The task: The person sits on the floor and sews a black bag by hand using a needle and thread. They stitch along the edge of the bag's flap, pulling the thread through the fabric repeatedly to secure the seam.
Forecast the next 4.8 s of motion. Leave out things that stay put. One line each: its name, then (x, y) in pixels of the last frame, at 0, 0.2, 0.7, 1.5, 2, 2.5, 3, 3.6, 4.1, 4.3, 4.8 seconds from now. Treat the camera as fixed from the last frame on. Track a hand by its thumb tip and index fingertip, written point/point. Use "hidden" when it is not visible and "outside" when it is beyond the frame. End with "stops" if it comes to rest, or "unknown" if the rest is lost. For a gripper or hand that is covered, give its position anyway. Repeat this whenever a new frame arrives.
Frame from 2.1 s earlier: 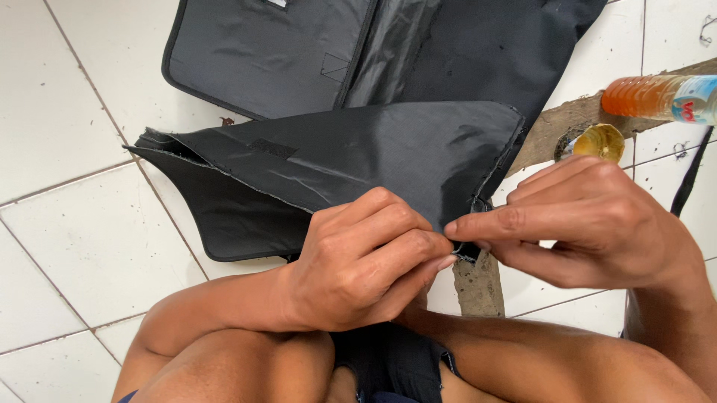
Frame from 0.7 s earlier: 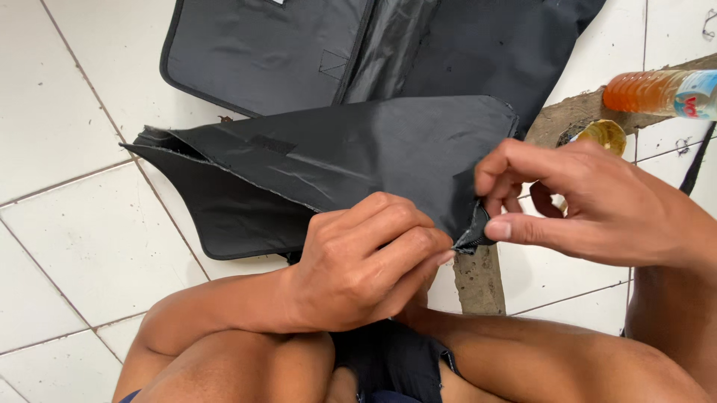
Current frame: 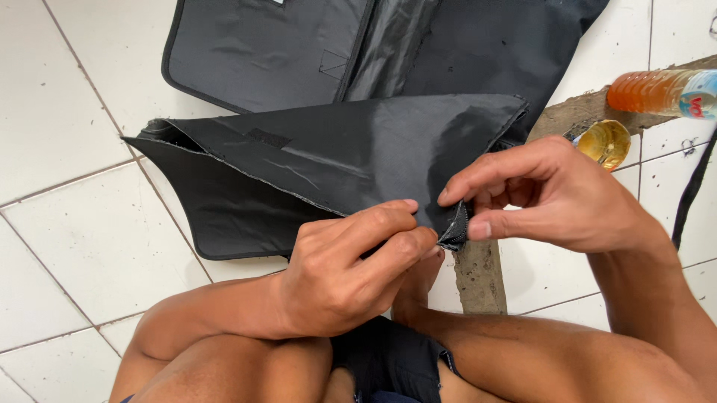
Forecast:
black fabric bag panel with zipper: (342, 168) (341, 167) (334, 173) (333, 173) (330, 176) (333, 176) (333, 176) (331, 168) (335, 144) (338, 141) (340, 138)
left hand: (419, 235)/(424, 241) (413, 232)/(420, 241) (405, 251)/(406, 249) (425, 262)/(416, 245) (421, 264)/(412, 251) (433, 267)/(419, 255) (432, 261)/(416, 256) (410, 257)/(400, 268) (415, 205)/(406, 211) (416, 206)/(403, 213) (409, 198)/(401, 207)
right hand: (468, 237)/(445, 201) (453, 229)/(446, 200) (432, 235)/(440, 214) (442, 233)/(445, 219) (448, 237)/(449, 224) (449, 243)/(444, 239) (449, 241)/(447, 237) (445, 241)/(450, 246) (434, 194)/(427, 194) (422, 200)/(421, 190) (417, 218)/(425, 206)

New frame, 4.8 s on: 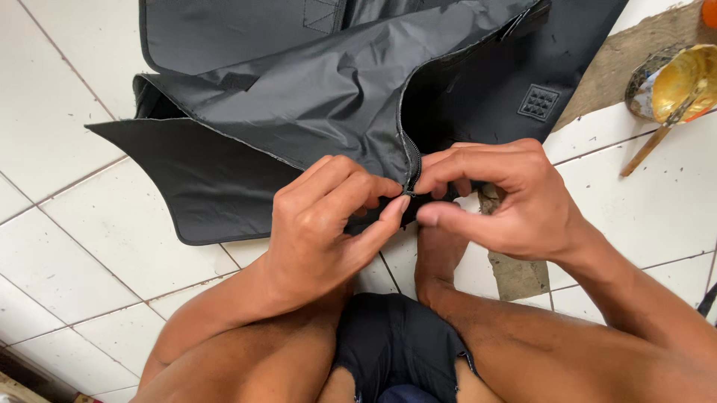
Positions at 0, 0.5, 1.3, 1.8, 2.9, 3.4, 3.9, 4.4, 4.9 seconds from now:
black fabric bag panel with zipper: (308, 121) (307, 119) (302, 116) (302, 118) (302, 120) (297, 118) (294, 115) stops
left hand: (401, 189)/(390, 201) (396, 186)/(394, 189) (391, 172)/(386, 182) (385, 184)/(390, 188) (389, 183)/(381, 194) (382, 175)/(379, 182) (374, 188)/(374, 187) (364, 192)/(363, 201) (366, 195)/(361, 203)
right hand: (414, 212)/(425, 196) (413, 184)/(424, 188) (407, 186)/(420, 188) (404, 187)/(412, 189) (397, 183)/(392, 176) (406, 182)/(398, 172) (392, 195)/(393, 169) (405, 186)/(403, 82) (400, 185)/(402, 108)

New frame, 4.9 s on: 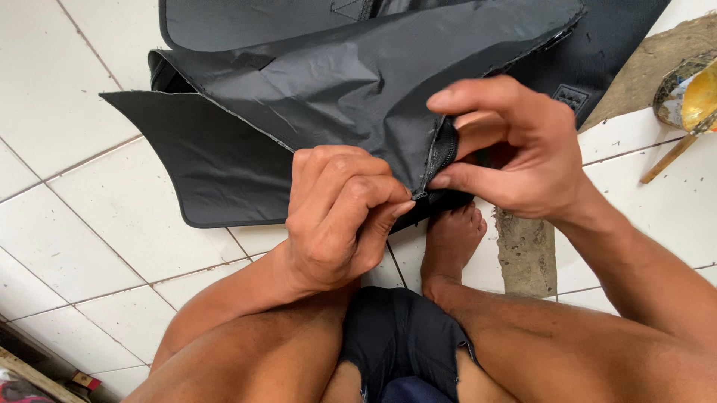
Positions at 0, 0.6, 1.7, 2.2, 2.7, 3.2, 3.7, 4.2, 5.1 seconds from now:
black fabric bag panel with zipper: (327, 105) (329, 105) (325, 107) (323, 105) (321, 99) (319, 96) (321, 99) (323, 99) (288, 109)
left hand: (404, 189)/(396, 197) (421, 192)/(415, 179) (424, 198)/(403, 182) (426, 202)/(407, 177) (418, 186)/(406, 181) (416, 184)/(406, 160) (423, 180)/(407, 166) (411, 176)/(411, 174) (396, 139)/(401, 144)
right hand: (430, 181)/(440, 101) (432, 163)/(482, 73) (451, 212)/(403, 179) (442, 202)/(409, 182) (418, 166)/(466, 181) (436, 156)/(443, 168) (454, 179)/(440, 169) (444, 182)/(440, 167) (439, 153)/(459, 150)

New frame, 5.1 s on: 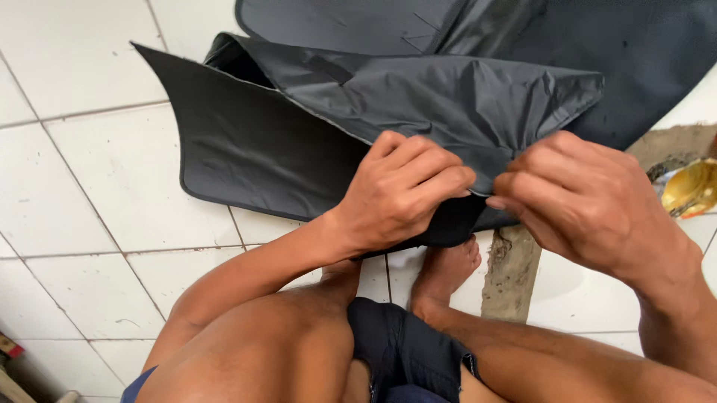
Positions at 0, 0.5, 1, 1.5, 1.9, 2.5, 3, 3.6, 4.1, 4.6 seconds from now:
black fabric bag panel with zipper: (364, 125) (368, 155) (391, 149) (398, 135) (365, 135) (388, 152) (393, 161) stops
left hand: (464, 174)/(464, 178) (399, 120)/(388, 131) (355, 99)/(355, 110) (284, 101)/(271, 90) (308, 97)/(312, 72) (340, 121)/(365, 102) (368, 142)/(385, 119) (374, 136)/(373, 131) (383, 144)/(369, 119) (399, 155)/(374, 124)
right hand: (495, 193)/(511, 193) (518, 170)/(528, 167) (645, 121)/(639, 110) (688, 82)/(687, 72) (611, 133)/(601, 111) (557, 139)/(568, 130) (416, 152)/(427, 143) (416, 140)/(430, 146) (409, 141)/(418, 141) (446, 152)/(461, 148)

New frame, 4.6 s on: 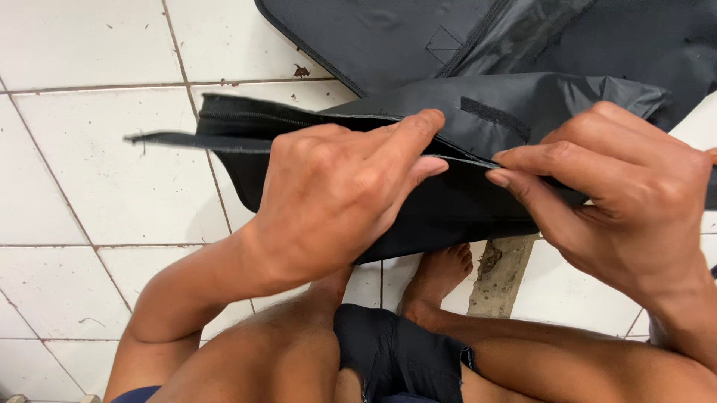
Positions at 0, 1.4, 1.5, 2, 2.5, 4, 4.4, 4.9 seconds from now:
black fabric bag panel with zipper: (443, 165) (448, 162) (450, 161) (452, 163) (457, 161) (463, 159) (472, 158) (486, 159)
left hand: (447, 159)/(429, 124) (454, 151)/(443, 114) (441, 141)/(460, 109) (444, 158)/(445, 129) (445, 148)/(454, 133) (445, 144)/(431, 113) (458, 166)/(438, 98) (477, 149)/(468, 112)
right hand: (488, 161)/(506, 159) (491, 156)/(491, 148) (490, 158)/(489, 146) (467, 167)/(481, 154) (485, 155)/(493, 151) (494, 143)/(499, 144) (508, 156)/(520, 149) (534, 166)/(542, 146)

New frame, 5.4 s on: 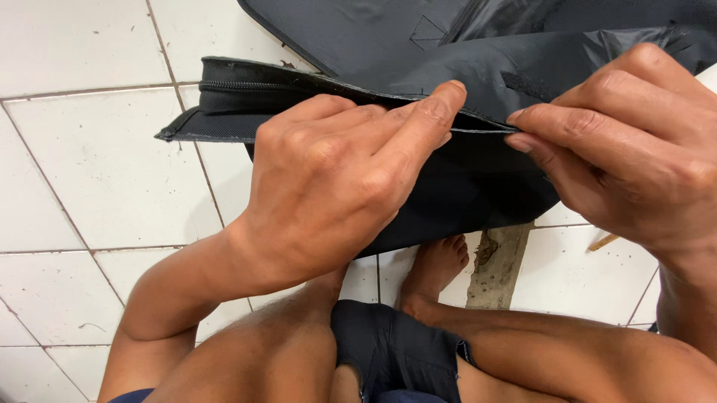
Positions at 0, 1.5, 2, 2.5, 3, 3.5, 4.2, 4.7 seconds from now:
left hand: (435, 97)/(446, 101) (447, 111)/(452, 110) (438, 119)/(425, 89) (441, 121)/(433, 93) (450, 132)/(438, 112) (429, 136)/(422, 103) (434, 146)/(429, 115) (421, 151)/(422, 122)
right hand: (508, 129)/(518, 118) (483, 123)/(496, 123) (501, 121)/(508, 128) (480, 133)/(493, 123) (488, 125)/(493, 135) (487, 130)/(491, 131) (491, 139)/(488, 137) (475, 145)/(473, 127)

